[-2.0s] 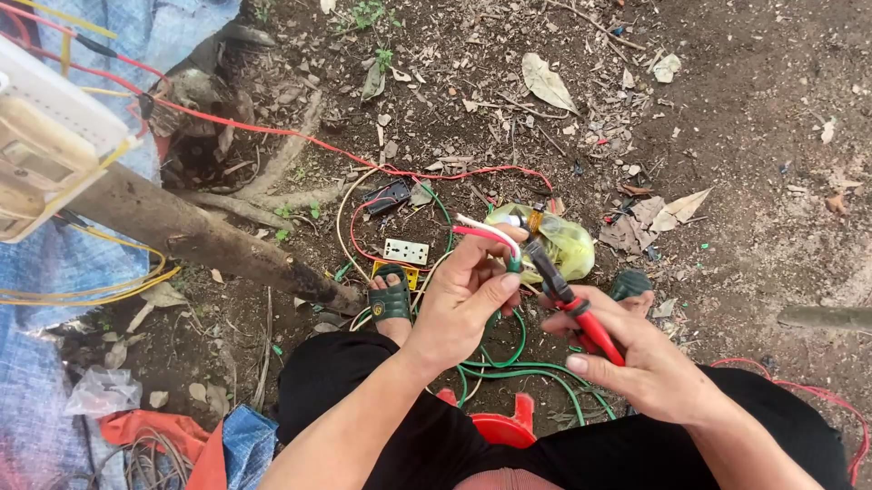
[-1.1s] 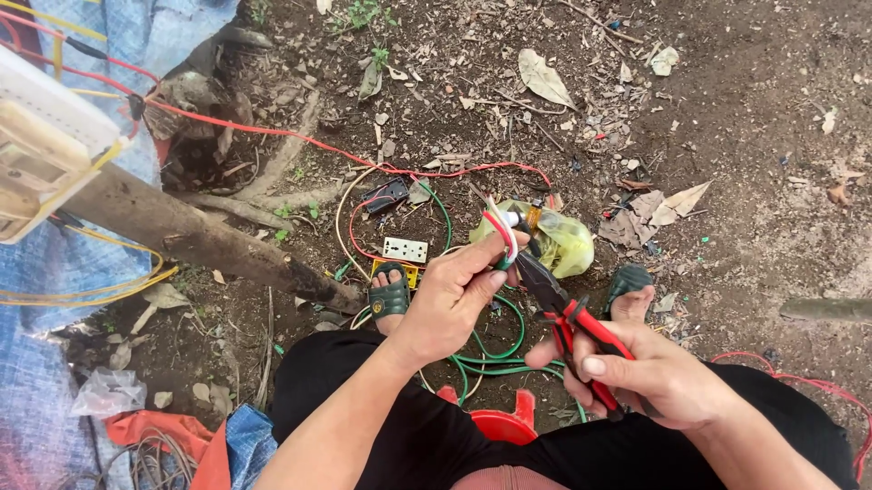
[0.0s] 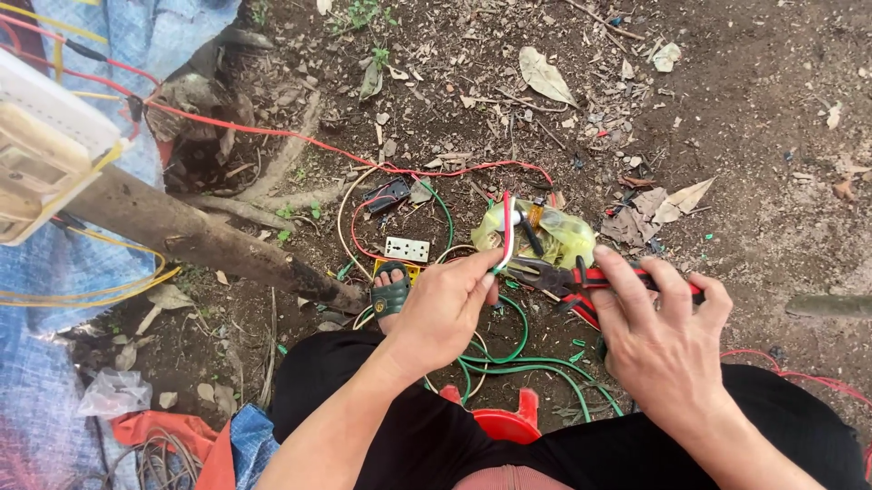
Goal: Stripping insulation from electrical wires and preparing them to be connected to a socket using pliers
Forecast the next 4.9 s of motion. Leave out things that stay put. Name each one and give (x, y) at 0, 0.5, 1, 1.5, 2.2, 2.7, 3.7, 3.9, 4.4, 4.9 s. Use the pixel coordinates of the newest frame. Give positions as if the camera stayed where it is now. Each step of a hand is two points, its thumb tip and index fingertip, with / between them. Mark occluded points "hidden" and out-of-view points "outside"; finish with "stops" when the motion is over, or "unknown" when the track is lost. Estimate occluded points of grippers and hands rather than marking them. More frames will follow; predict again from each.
red and black pliers: (583, 284) (576, 290) (550, 306) (544, 313) (546, 319) (553, 342) (594, 330) (583, 303) (567, 300) (544, 295)
green cable with red and white inner wires: (500, 268) (494, 273) (487, 280) (485, 285) (484, 277) (492, 286) (500, 288) (496, 277) (498, 279) (485, 268)
left hand: (492, 277)/(509, 258) (486, 281)/(505, 264) (481, 286)/(494, 291) (483, 285)/(500, 269) (481, 280)/(498, 252) (486, 293)/(509, 259) (502, 294)/(519, 262) (496, 284)/(511, 255) (491, 287)/(512, 257) (498, 241)/(498, 252)
right hand: (620, 301)/(598, 282) (606, 309)/(594, 295) (572, 328)/(574, 319) (555, 355)/(554, 324) (565, 377)/(541, 359) (580, 391)/(561, 384) (588, 364)/(578, 349) (595, 331)/(595, 310) (594, 309)/(583, 302) (601, 295)/(574, 308)

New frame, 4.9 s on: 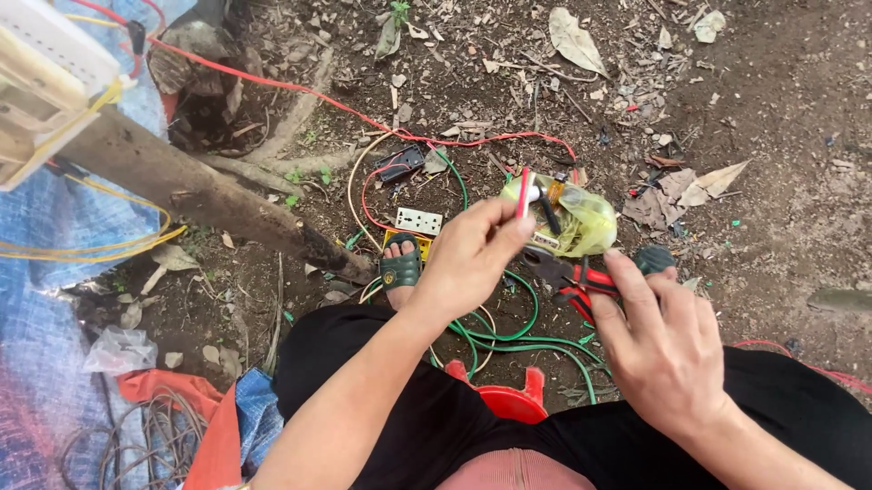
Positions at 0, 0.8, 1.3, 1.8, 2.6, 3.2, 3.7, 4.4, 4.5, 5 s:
red and black pliers: (575, 280) (546, 242) (565, 247) (562, 262) (522, 262) (535, 259) (555, 267) (530, 279) (526, 278) (498, 267)
green cable with red and white inner wires: (512, 248) (491, 204) (480, 222) (478, 243) (467, 224) (473, 223) (457, 242) (455, 265) (455, 263) (442, 229)
left hand: (531, 220)/(527, 232) (450, 135)/(468, 137) (478, 140)/(494, 152) (487, 161)/(506, 175) (444, 132)/(473, 150) (466, 122)/(487, 148) (459, 154)/(478, 179) (486, 189)/(502, 215) (470, 185)/(490, 199) (407, 163)/(440, 169)
right hand: (640, 284)/(608, 296) (578, 272)/(567, 257) (602, 270)/(585, 253) (581, 266)/(581, 270) (552, 314)/(545, 243) (540, 306)/(548, 242) (596, 280)/(571, 278) (562, 283)/(569, 292) (563, 289)/(563, 293) (520, 304)/(510, 280)

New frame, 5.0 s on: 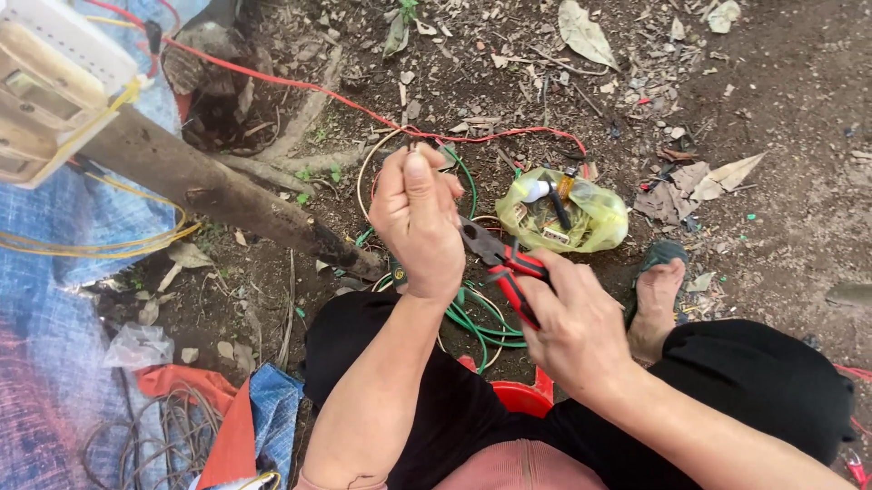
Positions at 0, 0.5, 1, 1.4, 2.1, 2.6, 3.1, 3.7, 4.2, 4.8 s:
red and black pliers: (504, 263) (525, 250) (482, 270) (503, 256) (532, 301) (521, 313) (529, 317) (523, 320) (522, 312) (538, 327)
green cable with red and white inner wires: (447, 225) (460, 225) (427, 232) (445, 221) (461, 284) (452, 269) (470, 290) (470, 298) (475, 294) (468, 288)
left hand: (412, 160)/(445, 165) (379, 164)/(466, 177) (393, 167)/(424, 213) (373, 154)/(441, 157) (430, 266)/(463, 284) (443, 266)/(462, 269) (471, 292)/(476, 284) (471, 327)/(477, 317) (480, 313)/(489, 316) (471, 305)/(450, 330)
right hand: (526, 299)/(516, 275) (565, 272)/(558, 259) (492, 321)/(474, 300) (525, 300)/(512, 269) (574, 300)/(562, 296) (525, 363)/(507, 321) (539, 358)/(522, 320) (557, 338)/(555, 335) (561, 337)/(550, 322) (556, 379)/(552, 370)

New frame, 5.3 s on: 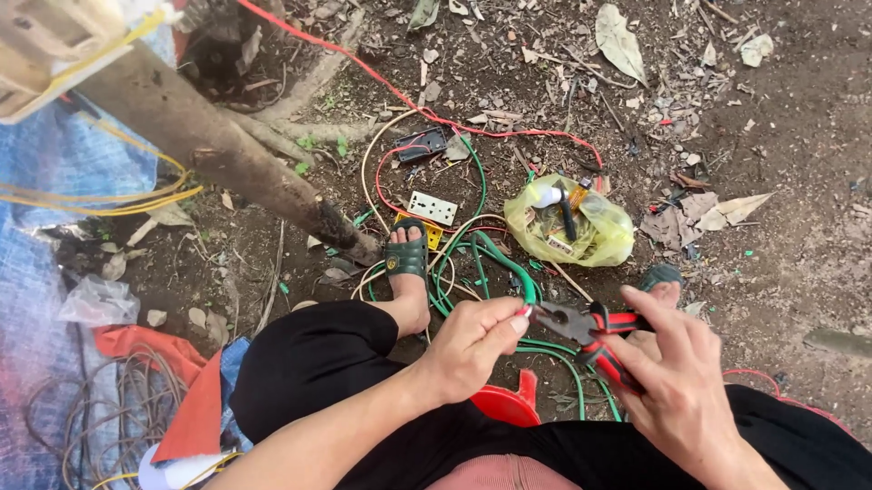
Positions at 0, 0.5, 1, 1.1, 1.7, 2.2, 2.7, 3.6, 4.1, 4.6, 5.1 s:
red and black pliers: (597, 335) (591, 359) (580, 375) (576, 376) (576, 390) (607, 374) (581, 375) (577, 398) (592, 383) (577, 385) (573, 403)
green cable with red and white inner wires: (529, 299) (556, 319) (551, 320) (545, 323) (536, 349) (545, 340) (542, 340) (549, 356) (556, 359) (544, 354) (539, 359)
left hand: (524, 318)/(498, 346) (553, 347)/(516, 366) (566, 356)/(520, 368) (566, 352)/(508, 362) (556, 372)/(503, 380) (575, 385)/(540, 382) (580, 399)/(527, 387) (561, 378)/(514, 383) (577, 390)/(520, 389) (574, 398)/(516, 387) (573, 401)/(518, 393)
right hand: (606, 361)/(599, 337) (591, 388)/(597, 367) (576, 415)/(579, 397) (573, 425)/(588, 381) (602, 448)/(570, 470) (601, 429)/(579, 397) (574, 419)/(575, 368) (582, 471)/(585, 474) (583, 447)/(569, 372) (573, 441)/(561, 376) (562, 436)/(548, 403)

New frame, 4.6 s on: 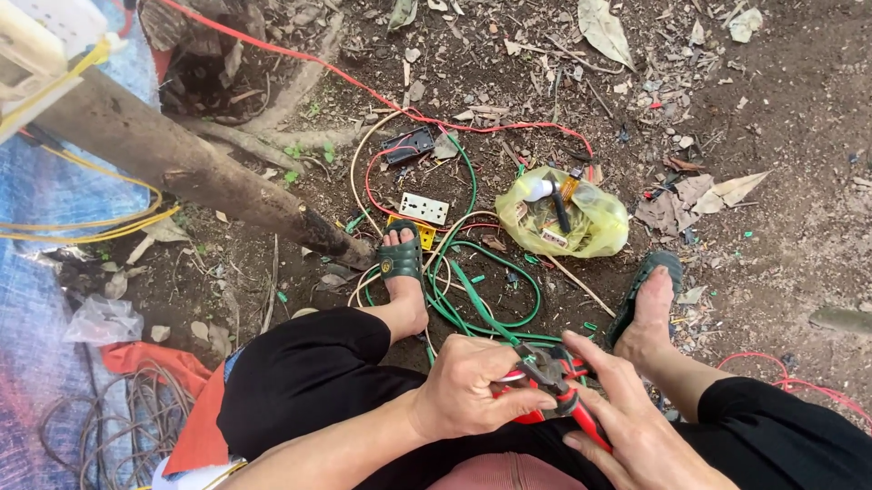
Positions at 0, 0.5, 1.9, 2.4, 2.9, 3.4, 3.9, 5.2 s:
red and black pliers: (564, 384) (561, 402) (561, 387) (557, 411) (552, 407) (559, 447) (559, 402) hidden
green cable with red and white inner wires: (523, 357) (520, 362) (516, 361) (516, 371) (518, 369) (523, 421) (504, 376) (537, 362)
left hand: (553, 400)/(497, 391) (554, 402)/(500, 396) (555, 411)/(516, 398) (554, 403)/(486, 405) (544, 394)/(484, 398) (528, 461)/(493, 439) (533, 426)/(481, 410) (532, 365)/(527, 370)
right hand: (562, 440)/(547, 376) (551, 436)/(537, 403) (554, 435)/(542, 385) (555, 441)/(546, 448) (551, 487)/(556, 488) outside/(549, 484) (558, 464)/(541, 401) unknown

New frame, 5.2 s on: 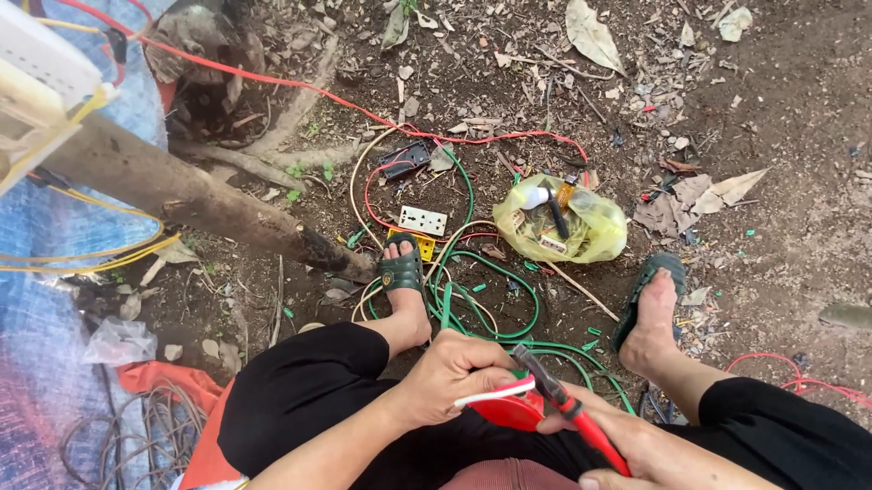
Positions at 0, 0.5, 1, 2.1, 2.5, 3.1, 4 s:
red and black pliers: hidden hidden (553, 383) (574, 355) (584, 350) (588, 296) (811, 210)
green cable with red and white inner wires: (522, 376) (522, 348) (486, 327) (508, 371) (523, 343) (572, 395) (649, 256)
left hand: (516, 379)/(514, 384) (521, 367)/(517, 348) (486, 340)/(489, 329) (510, 350)/(508, 387) (520, 348)/(519, 382) (560, 403)/(541, 411) (647, 277)/(661, 259)

